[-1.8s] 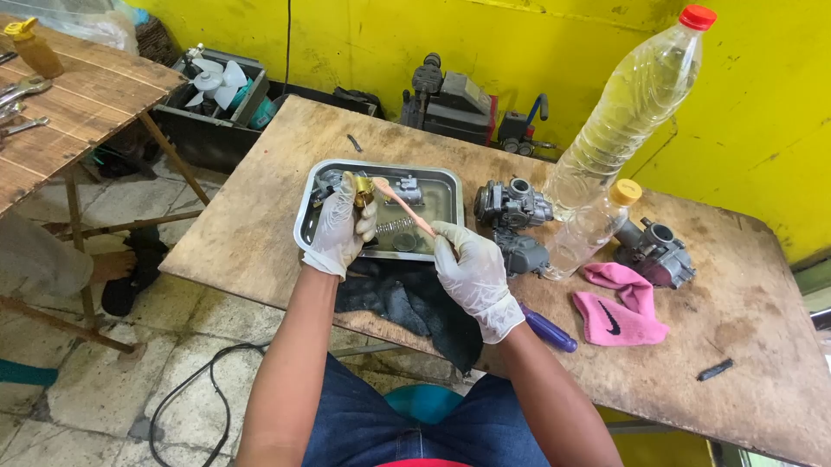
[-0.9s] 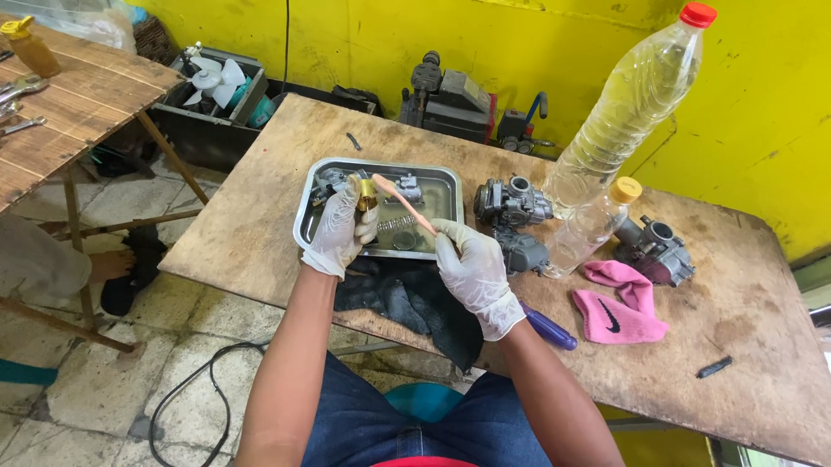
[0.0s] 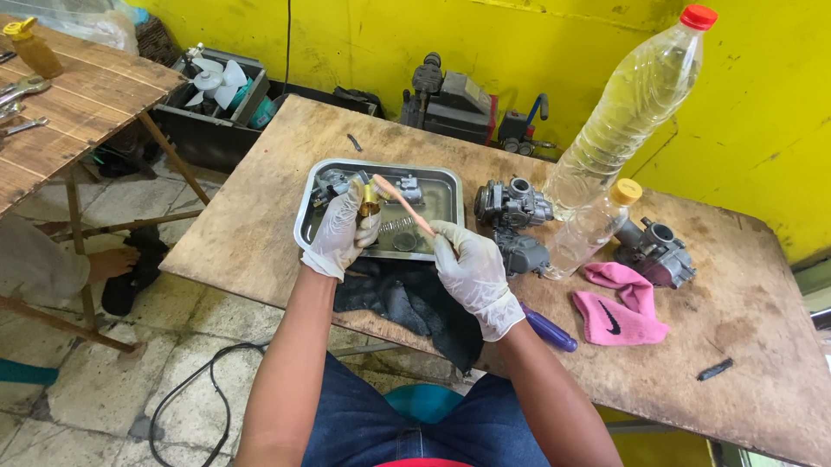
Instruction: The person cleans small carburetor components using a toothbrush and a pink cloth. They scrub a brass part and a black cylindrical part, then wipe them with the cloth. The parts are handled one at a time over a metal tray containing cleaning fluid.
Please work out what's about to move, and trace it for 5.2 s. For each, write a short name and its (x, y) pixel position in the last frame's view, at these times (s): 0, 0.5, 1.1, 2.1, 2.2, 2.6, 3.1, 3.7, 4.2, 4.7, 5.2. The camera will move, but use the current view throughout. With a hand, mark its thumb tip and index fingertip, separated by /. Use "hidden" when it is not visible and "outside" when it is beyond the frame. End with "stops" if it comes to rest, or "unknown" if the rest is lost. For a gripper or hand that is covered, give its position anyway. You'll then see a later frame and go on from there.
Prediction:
left hand: (358, 174)/(373, 205) (360, 175)/(378, 202) (355, 173)/(377, 203) (353, 170)/(367, 206) (355, 170)/(362, 209) (360, 176)/(370, 215) (344, 182)/(377, 203) (340, 185)/(381, 201) (345, 188)/(381, 204) (354, 183)/(383, 203) (337, 175)/(377, 195)

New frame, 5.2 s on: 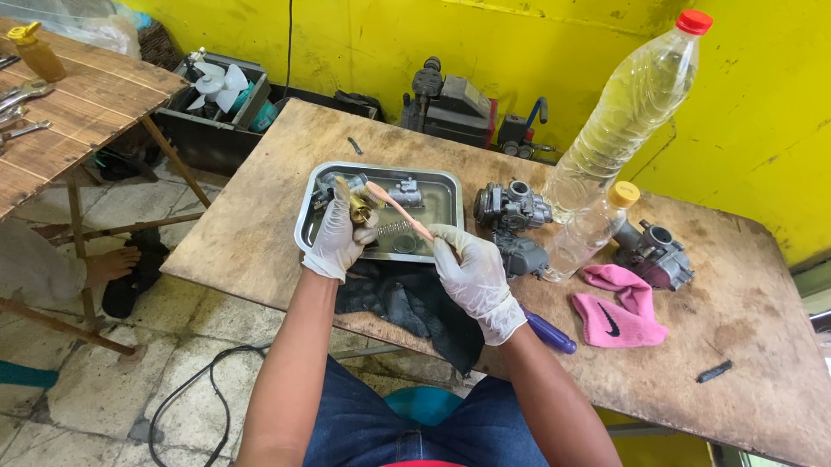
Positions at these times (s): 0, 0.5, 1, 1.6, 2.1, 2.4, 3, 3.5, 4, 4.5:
peach toothbrush: (404, 213) (400, 215) (403, 216) (404, 214) (401, 216) (399, 216) (396, 218) (398, 218) (388, 229) (403, 212)
left hand: (337, 177)/(376, 197) (336, 179)/(380, 203) (353, 177)/(385, 199) (398, 208)/(385, 199) (357, 185)/(359, 218) (363, 182)/(381, 201) (318, 182)/(368, 192) (316, 172)/(376, 179) (303, 171)/(370, 170) (323, 172)/(388, 176)
right hand: (439, 242)/(428, 235) (438, 244)/(427, 236) (437, 244)/(428, 237) (439, 244)/(430, 236) (436, 243)/(427, 235) (435, 245)/(426, 236) (434, 246)/(424, 237) (432, 246)/(423, 236) (424, 251)/(418, 244) (433, 239)/(427, 229)

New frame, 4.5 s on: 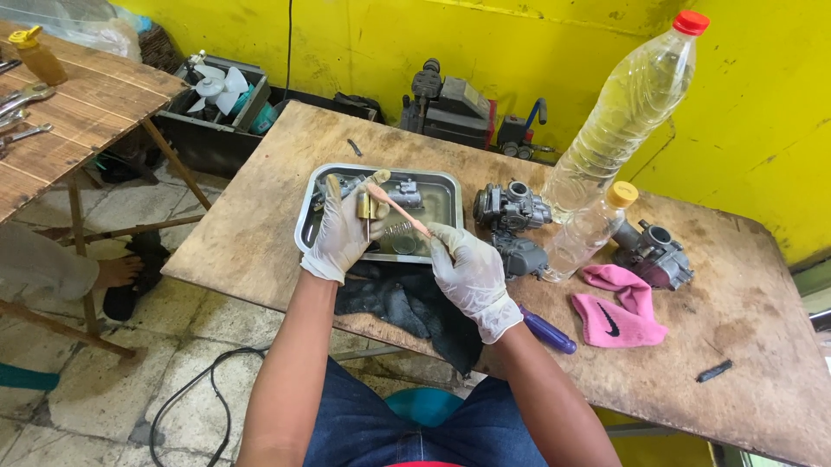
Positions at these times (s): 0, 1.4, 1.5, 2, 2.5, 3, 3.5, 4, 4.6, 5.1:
peach toothbrush: (403, 213) (406, 228) (407, 230) (418, 238) (430, 246) stops
brass cylindrical carburetor slide: (366, 205) (367, 201) (367, 201) (368, 198) (408, 197) (431, 202) (443, 220) (439, 212) (436, 226) (419, 222)
left hand: (323, 174)/(388, 177) (322, 174)/(381, 172) (323, 173)/(382, 173) (317, 174)/(382, 168) (321, 175)/(375, 171) (321, 175)/(374, 170) (324, 175)/(375, 168) (326, 175)/(376, 168) (349, 177)/(386, 173) (428, 218)/(428, 193)
right hand: (433, 239)/(427, 230) (428, 245)/(434, 238) (414, 244)/(424, 237) (386, 223)/(390, 223) (414, 190)/(420, 189) (429, 202)/(435, 198) (432, 200)/(436, 198) (447, 214)/(446, 211) (442, 210)/(459, 204) (422, 204)/(434, 201)

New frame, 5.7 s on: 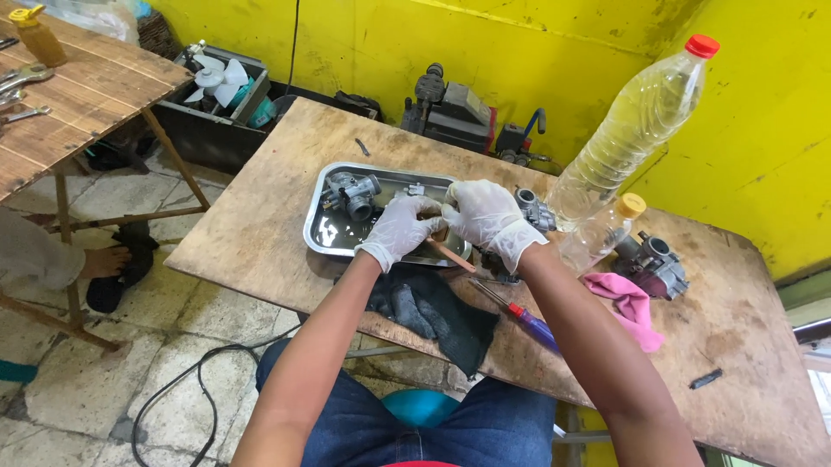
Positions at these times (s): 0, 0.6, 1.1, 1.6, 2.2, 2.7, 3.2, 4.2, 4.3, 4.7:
brass cylindrical carburetor slide: (440, 230) (440, 231) (444, 229) (444, 220) (449, 215) hidden hidden (459, 217) (443, 203) (446, 210)
pink cloth with black logo: (627, 306) (627, 306) (612, 317) (646, 319) (576, 334) (466, 228) (471, 239) (495, 254) (498, 250) (496, 260)
left hand: (451, 221)/(451, 211) (441, 223)/(440, 239) (444, 214)/(446, 228) (441, 205)/(444, 212) (445, 197)/(442, 203) (466, 201)/(459, 204) (467, 210)/(459, 212) (445, 194)/(444, 196) (427, 182)/(426, 186) (431, 187)/(427, 194)
right hand: (445, 208)/(455, 209) (616, 291)/(608, 286) (608, 341)/(616, 314) (689, 318)/(696, 317) (615, 337)/(655, 299) (445, 241)/(481, 199) (443, 256)/(487, 208) (514, 231)/(504, 212) (506, 234)/(521, 207) (479, 242)/(496, 218)

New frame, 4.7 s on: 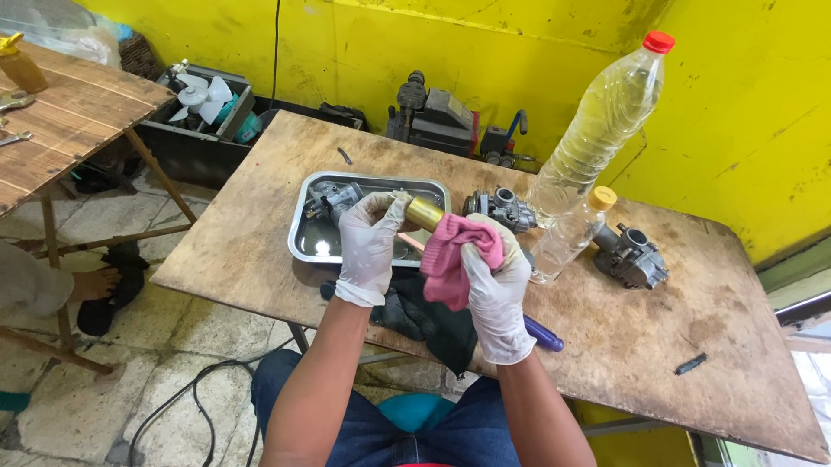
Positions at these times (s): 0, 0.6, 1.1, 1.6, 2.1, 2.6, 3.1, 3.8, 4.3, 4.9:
pink cloth with black logo: (456, 257) (492, 242) (458, 256) (454, 253) (443, 267) (451, 275) (450, 270) (429, 235) (437, 259) (442, 276)
left hand: (409, 192)/(405, 199) (401, 190)/(399, 202) (406, 193)/(402, 202) (418, 192)/(410, 202) (409, 202)/(404, 206) (397, 191)/(394, 199) (412, 199)/(409, 204) (420, 209)/(417, 216) (435, 225)/(430, 230) (443, 228)/(440, 230)
right hand: (458, 243)/(472, 219) (510, 222)/(530, 206) (443, 247)/(453, 238) (433, 235)/(444, 229) (423, 245)/(438, 241) (449, 239)/(456, 228) (425, 252)/(440, 247) (419, 250)/(421, 217) (439, 236)/(439, 220) (446, 233)/(445, 222)

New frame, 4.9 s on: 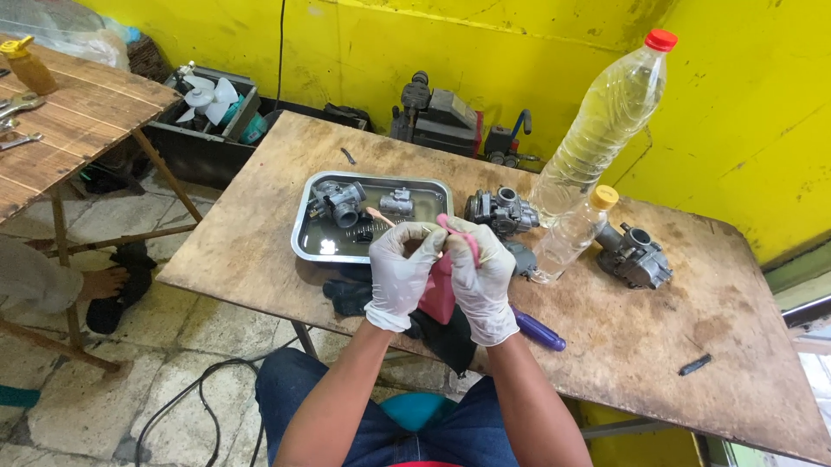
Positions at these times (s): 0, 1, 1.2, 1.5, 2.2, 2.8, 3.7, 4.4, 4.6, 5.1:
brass cylindrical carburetor slide: hidden (455, 242) (458, 245) (459, 242) (424, 231) (413, 245) (404, 264) (424, 258) (418, 252) (395, 264)
pink cloth with black logo: (443, 276) (449, 283) (450, 285) (451, 285) (430, 301) (451, 277) (424, 290) (435, 296) (433, 296) (443, 296)
left hand: (444, 228)/(440, 230) (470, 259)/(459, 215) (478, 273)/(467, 223) (472, 255)/(463, 221) (416, 222)/(428, 216) (402, 232)/(422, 240) (409, 246)/(408, 255) (432, 256)/(440, 239) (434, 255)/(434, 243) (402, 234)/(407, 241)
right hand: (446, 234)/(446, 222) (482, 231)/(459, 241) (485, 226)/(459, 238) (489, 230)/(461, 234) (428, 271)/(426, 237) (476, 242)/(472, 224) (426, 283)/(416, 251) (445, 263)/(444, 266) (445, 262)/(446, 269) (455, 263)/(453, 270)

